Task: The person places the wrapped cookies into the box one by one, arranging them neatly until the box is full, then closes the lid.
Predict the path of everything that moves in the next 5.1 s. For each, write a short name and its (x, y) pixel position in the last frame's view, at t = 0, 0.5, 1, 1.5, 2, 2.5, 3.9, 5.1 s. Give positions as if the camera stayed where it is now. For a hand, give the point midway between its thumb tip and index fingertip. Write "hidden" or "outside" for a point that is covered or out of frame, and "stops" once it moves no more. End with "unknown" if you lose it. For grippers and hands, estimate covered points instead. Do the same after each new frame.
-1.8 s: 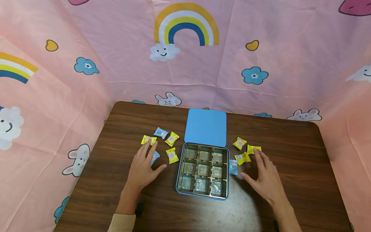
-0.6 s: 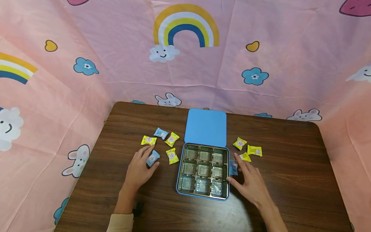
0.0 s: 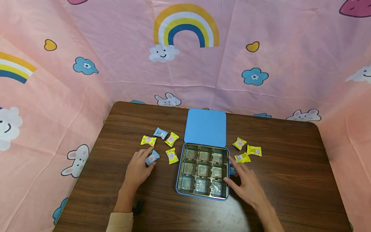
blue wrapped cookie: (152, 158) (152, 157) (154, 158) (156, 159) (162, 157) (165, 156) (174, 149) (191, 150)
left hand: (149, 155) (148, 155) (151, 157) (153, 158) (157, 158) (160, 157) (169, 150) (187, 150)

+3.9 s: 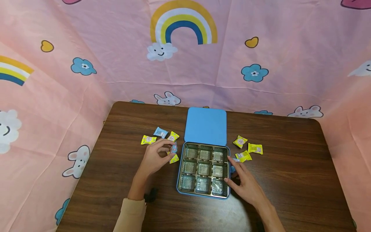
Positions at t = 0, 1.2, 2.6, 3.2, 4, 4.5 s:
blue wrapped cookie: (174, 148) (191, 149) (205, 149) (205, 150) (206, 154) (206, 154)
left hand: (168, 149) (187, 150) (201, 151) (200, 151) (198, 150) (190, 147)

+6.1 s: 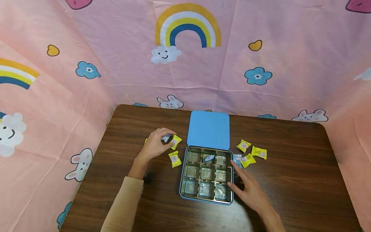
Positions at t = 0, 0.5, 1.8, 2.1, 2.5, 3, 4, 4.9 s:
blue wrapped cookie: (166, 138) (164, 136) (165, 135) (166, 134) (167, 133) (171, 135) (186, 140) (196, 152)
left hand: (169, 139) (165, 137) (163, 136) (163, 134) (164, 132) (167, 135) (182, 142) (192, 151)

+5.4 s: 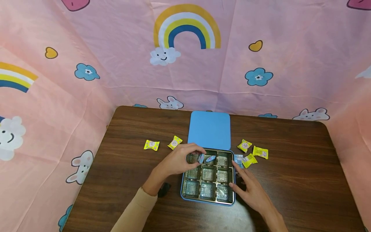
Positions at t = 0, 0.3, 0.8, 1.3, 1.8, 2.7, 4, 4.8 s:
blue wrapped cookie: (201, 159) (203, 162) (206, 164) (208, 168) (211, 175) stops
left hand: (196, 158) (198, 161) (201, 164) (203, 168) (201, 162) (194, 158) (189, 160) (188, 160)
right hand: (225, 172) (225, 172) (225, 172) (225, 172) (224, 171) (229, 170) (234, 165) (231, 163)

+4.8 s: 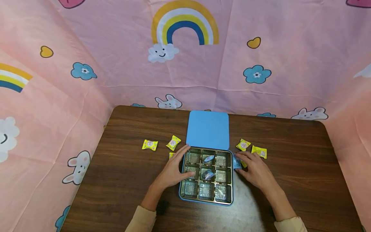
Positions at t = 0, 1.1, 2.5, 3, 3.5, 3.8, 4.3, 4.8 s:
blue wrapped cookie: (237, 162) (237, 164) (242, 165) (241, 166) (236, 169) (232, 172) (224, 176) (217, 181)
right hand: (230, 162) (230, 163) (235, 164) (234, 165) (229, 169) (225, 171) (216, 176) (209, 180)

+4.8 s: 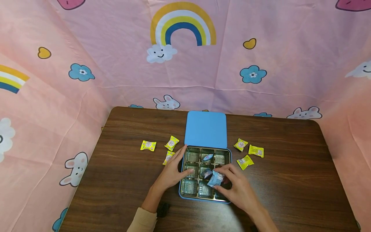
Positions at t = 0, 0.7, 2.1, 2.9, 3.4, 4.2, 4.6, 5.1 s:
blue wrapped cookie: (216, 179) (209, 184) (206, 190) stops
right hand: (208, 179) (201, 183) (205, 176) (218, 170) (225, 167) (233, 164) (236, 163) (239, 163)

